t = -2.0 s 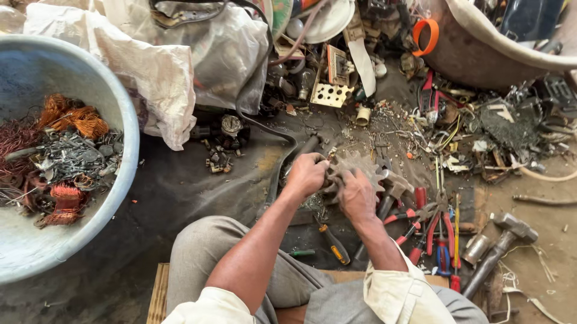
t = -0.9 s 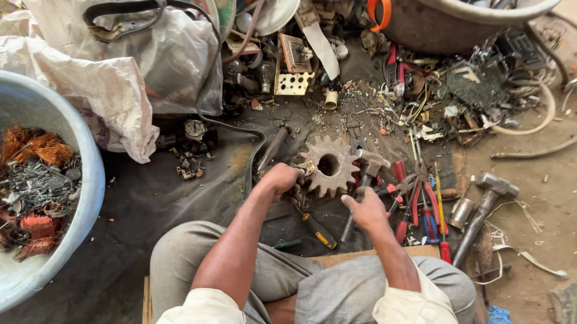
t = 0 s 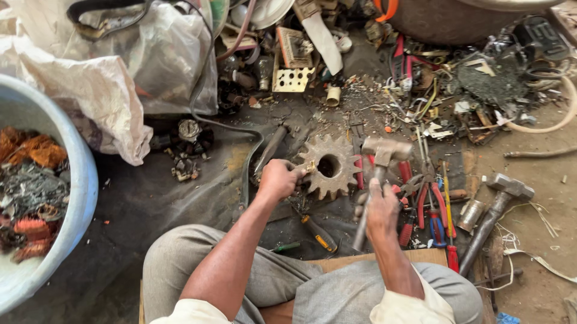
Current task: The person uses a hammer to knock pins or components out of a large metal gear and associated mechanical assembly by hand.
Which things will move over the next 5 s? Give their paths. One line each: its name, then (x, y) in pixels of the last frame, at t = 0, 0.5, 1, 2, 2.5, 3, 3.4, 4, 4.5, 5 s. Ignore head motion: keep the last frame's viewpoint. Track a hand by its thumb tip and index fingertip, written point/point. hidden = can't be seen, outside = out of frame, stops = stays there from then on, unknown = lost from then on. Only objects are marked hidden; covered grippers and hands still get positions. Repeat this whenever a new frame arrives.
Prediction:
small steel-handled hammer: (377, 176) (336, 181) (339, 178) (354, 173) (338, 184) (338, 184) (338, 184) (338, 184) (341, 177) (335, 175)
small metal component with brass contacts: (307, 168) (305, 167) (306, 165) (299, 153) (295, 128) (293, 118) (296, 127) (323, 141) (302, 151) (303, 154)
left hand: (304, 170)/(299, 176) (301, 169)/(300, 173) (304, 170)/(298, 173) (293, 151)/(290, 152) (286, 131)/(284, 135) (283, 124)/(283, 129) (289, 130)/(286, 135) (310, 138)/(308, 130) (295, 154)/(298, 151) (297, 159)/(289, 145)
right hand: (373, 179)/(367, 181) (336, 197)/(350, 181) (340, 195)/(352, 179) (352, 182)/(350, 186) (356, 171)/(363, 170) (324, 120)/(326, 118) (315, 105)/(324, 101) (351, 152)/(363, 138) (342, 182)/(338, 191) (337, 195)/(350, 175)

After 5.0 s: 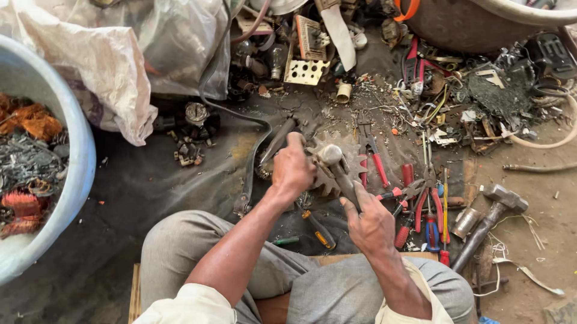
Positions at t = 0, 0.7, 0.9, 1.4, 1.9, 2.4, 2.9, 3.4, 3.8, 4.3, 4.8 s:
small steel-handled hammer: (342, 178) (351, 176) (352, 176) (346, 182) (356, 183) (354, 183) (362, 180) (363, 181) (403, 185) (395, 191) (384, 196)
small metal component with brass contacts: (311, 155) (317, 161) (317, 161) (316, 160) (314, 163) (313, 162) (315, 161) (305, 155) (297, 151) (286, 145) (291, 148)
left hand: (305, 159)/(298, 145) (312, 169)/(314, 162) (313, 171)/(313, 161) (315, 170)/(313, 160) (309, 172)/(307, 176) (308, 175)/(308, 176) (310, 174)/(310, 175) (306, 172)/(308, 171) (300, 154)/(297, 155) (284, 149)/(280, 151) (290, 150)/(284, 152)
right hand: (344, 199)/(357, 179) (347, 199)/(361, 185) (346, 200)/(360, 187) (343, 202)/(357, 186) (344, 199)/(356, 179) (349, 203)/(354, 189) (365, 199)/(363, 198) (355, 199)/(354, 201) (386, 183)/(381, 185) (368, 191)/(381, 189) (349, 212)/(350, 212)

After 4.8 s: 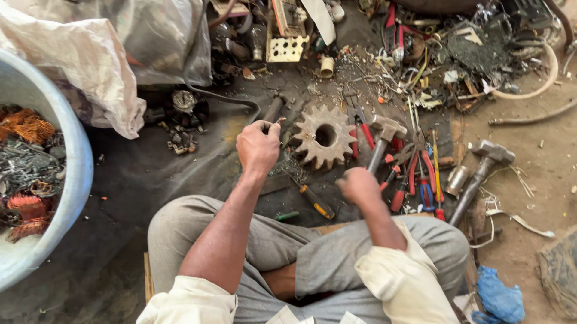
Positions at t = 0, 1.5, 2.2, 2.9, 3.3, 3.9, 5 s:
large metal gear: (325, 136) (325, 136) (325, 136) (325, 136) (320, 135) (324, 98) (330, 121)
small metal component with brass contacts: (279, 121) (305, 133) hidden hidden hidden hidden hidden
left hand: (277, 123)/(273, 127) (300, 133)/(301, 130) (262, 108)/(265, 110) (262, 104)/(263, 112) (257, 105)/(259, 109) (278, 151)/(273, 153) (332, 146)/(331, 138)
right hand: (344, 181)/(346, 181) (318, 129)/(314, 131) (355, 115)/(315, 128) (268, 161)/(277, 134) (296, 164)/(298, 128) (314, 96)/(310, 79) (345, 124)/(334, 134)

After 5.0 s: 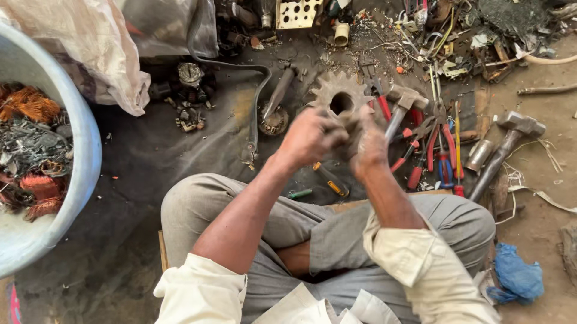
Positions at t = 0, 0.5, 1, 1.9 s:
left hand: (338, 132)/(337, 125) (220, 68)/(217, 62) (225, 63)/(219, 56) (215, 71)/(212, 66)
right hand: (352, 111)/(340, 121) (303, 189)/(303, 186) (381, 154)/(368, 150) (300, 200)/(293, 195)

